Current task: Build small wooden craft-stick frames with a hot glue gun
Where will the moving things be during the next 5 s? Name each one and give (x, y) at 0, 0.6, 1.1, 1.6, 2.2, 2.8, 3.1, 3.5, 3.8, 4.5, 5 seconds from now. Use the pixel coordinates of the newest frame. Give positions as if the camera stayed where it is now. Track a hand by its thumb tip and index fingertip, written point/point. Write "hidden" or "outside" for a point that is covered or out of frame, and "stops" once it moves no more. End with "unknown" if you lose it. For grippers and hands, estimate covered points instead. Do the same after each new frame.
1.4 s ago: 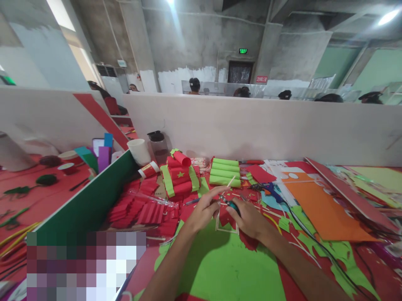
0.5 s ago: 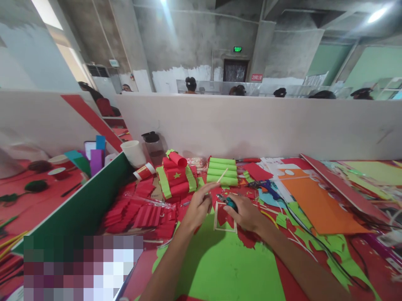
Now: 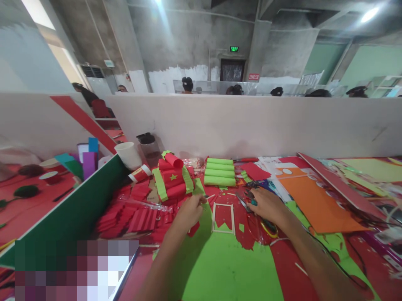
short wooden stick: (208, 199) (207, 205) (208, 205) (208, 205) (206, 204) (206, 200) (205, 197) (218, 192) (218, 215) (220, 217) (223, 217)
short wooden stick: hidden hidden hidden hidden hidden hidden hidden (209, 203) (229, 201) (227, 203) (228, 205)
left hand: (198, 207)/(207, 203) (194, 212)/(202, 208) (197, 210)/(204, 205) (196, 208)/(203, 204) (201, 208)/(201, 209) (199, 205)/(200, 209) (199, 201)/(200, 206) (216, 198)/(213, 206) (230, 210)/(228, 214) (231, 207)/(227, 213) (232, 211)/(229, 217)
right hand: (248, 202)/(250, 194) (252, 202)/(253, 198) (236, 192)/(232, 198) (237, 196)/(237, 200) (238, 195)/(238, 201) (236, 197)/(238, 202) (236, 197)/(237, 202) (234, 198)/(232, 199) (229, 200)/(228, 201) (228, 202)/(226, 196) (229, 202)/(228, 195)

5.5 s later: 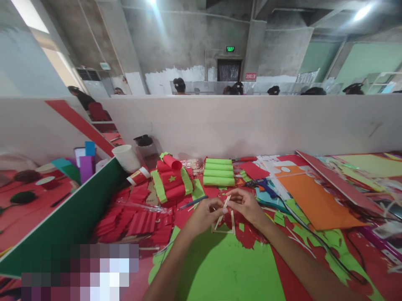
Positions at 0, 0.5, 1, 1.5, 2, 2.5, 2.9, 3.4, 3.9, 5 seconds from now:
short wooden stick: (220, 217) (219, 215) (203, 212) (208, 219) (209, 218) (211, 218) stops
short wooden stick: (225, 206) (224, 209) (237, 201) (237, 202) (237, 202) (237, 203) (234, 207) (215, 217) stops
left hand: (229, 209)/(225, 215) (227, 208)/(225, 215) (208, 203)/(208, 197) (210, 208)/(211, 206) (210, 213)/(211, 211) (211, 213)/(213, 211) (210, 211)/(214, 210) (209, 212)/(214, 211) (209, 213)/(214, 211) (211, 217)/(211, 212)
right hand: (227, 204)/(226, 198) (227, 203)/(225, 196) (234, 192)/(231, 189) (234, 194)/(231, 190) (234, 194)/(231, 190) (234, 195)/(231, 191) (230, 200)/(229, 196) (216, 215)/(213, 214) (217, 220)/(218, 216) (217, 223)/(215, 224)

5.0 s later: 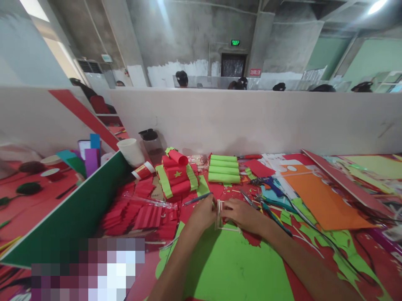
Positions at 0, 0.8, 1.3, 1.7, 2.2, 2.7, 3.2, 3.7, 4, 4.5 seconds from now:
short wooden stick: (218, 214) (214, 201) (228, 212) (231, 207) (221, 207) (210, 211) (211, 216) stops
short wooden stick: (222, 214) (226, 211) (235, 201) (232, 203) (221, 203) hidden hidden hidden hidden hidden
left hand: (217, 213)/(217, 208) (212, 205)/(213, 206) (233, 209)/(232, 213) (232, 210)/(231, 212) (224, 204)/(221, 209) (209, 208)/(209, 209) (212, 208)/(209, 209) (205, 205)/(208, 208) stops
right hand: (224, 219)/(221, 220) (228, 209)/(227, 212) (230, 207)/(235, 196) (229, 205)/(231, 195) (234, 196)/(234, 193) (236, 198)/(237, 198) (228, 193)/(227, 193) (197, 171)/(197, 166) (197, 170)/(197, 165) (211, 149)/(212, 148)

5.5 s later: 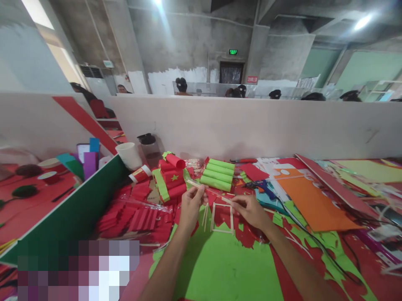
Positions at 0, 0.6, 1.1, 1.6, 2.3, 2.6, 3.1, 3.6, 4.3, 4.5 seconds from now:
short wooden stick: (205, 217) (205, 217) (205, 217) (205, 217) (205, 217) (205, 217) hidden hidden (201, 205) (203, 204)
long wooden chopstick: (210, 192) (208, 192) (207, 184) (226, 201) (235, 160) (207, 153) (204, 149) (230, 187) (238, 206) (239, 207)
long wooden chopstick: (210, 193) (208, 193) (207, 186) (225, 203) (232, 162) (205, 155) (202, 150) (227, 189) (239, 211) (243, 218)
clear plastic chopstick wrapper: (217, 196) (219, 197) (283, 179) hidden hidden hidden hidden hidden hidden hidden
left hand: (206, 187)/(208, 188) (216, 192)/(216, 191) (181, 180)/(186, 181) (204, 186)/(208, 188) (207, 200)/(211, 196) (204, 208)/(204, 207) (202, 210)/(201, 211) (200, 210)/(199, 210) (202, 200)/(201, 203) (203, 199)/(203, 201)
right hand: (231, 202)/(231, 209) (231, 203)/(230, 209) (264, 183)/(264, 186) (244, 192)/(242, 197) (235, 169)/(235, 174) (208, 162)/(209, 164) (206, 158)/(203, 155) (228, 190)/(226, 190) (238, 206)/(237, 208) (242, 214)/(238, 210)

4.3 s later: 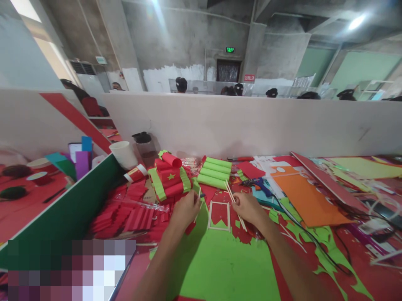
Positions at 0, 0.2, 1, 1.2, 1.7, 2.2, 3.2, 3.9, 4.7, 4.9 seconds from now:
teal-handled cutting pliers: hidden hidden hidden hidden hidden hidden (256, 202) (242, 189) (226, 180) (226, 181)
short wooden stick: (198, 203) (199, 202) (213, 203) (219, 206) (221, 207) (221, 205) (213, 197) (209, 194) stops
long wooden chopstick: (234, 203) (236, 204) (231, 201) (226, 197) (230, 190) (229, 190) (216, 185) (212, 182) stops
long wooden chopstick: (236, 208) (239, 215) (239, 220) stops
left hand: (198, 199)/(198, 201) (200, 198)/(200, 199) (216, 198)/(215, 202) (224, 203)/(221, 206) (228, 207)/(225, 208) (228, 209)/(226, 213) (219, 201)/(214, 204) (216, 199)/(212, 203) stops
right hand: (235, 204)/(233, 205) (238, 211)/(234, 208) (227, 200)/(225, 194) (222, 199)/(221, 194) (226, 192)/(227, 191) (224, 195)/(224, 193) (255, 211)/(261, 206) (240, 191)/(239, 188) (224, 186)/(224, 184) (226, 187)/(225, 183)

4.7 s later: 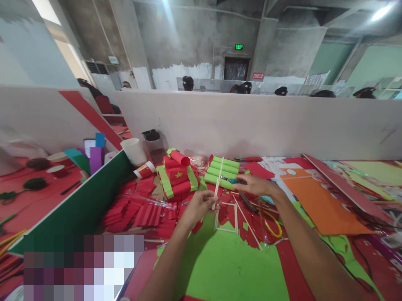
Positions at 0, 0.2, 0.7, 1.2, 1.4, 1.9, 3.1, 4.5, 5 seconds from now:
teal-handled cutting pliers: (234, 181) (234, 182) (233, 182) (233, 183) (232, 183) (233, 183) (223, 192) (239, 197) (234, 203)
short wooden stick: (216, 192) (216, 192) (215, 192) (217, 194) (217, 194) (217, 194) (206, 212) stops
long wooden chopstick: (219, 180) (219, 180) (218, 180) (220, 181) (220, 181) (220, 181) (210, 182) (212, 187) (206, 193)
left hand: (222, 198)/(217, 202) (222, 198)/(218, 202) (223, 198)/(218, 203) (223, 199)/(218, 203) (223, 199)/(219, 203) (224, 200)/(219, 204) (216, 197)/(217, 182) (212, 201)/(216, 192) (203, 200)/(207, 198)
right hand: (232, 186)/(232, 184) (234, 187)/(233, 183) (233, 187)/(231, 181) (232, 188)/(230, 183) (232, 188)/(230, 183) (232, 189)/(231, 182) (222, 198)/(218, 189) (238, 203)/(241, 198) (243, 212)/(238, 203)

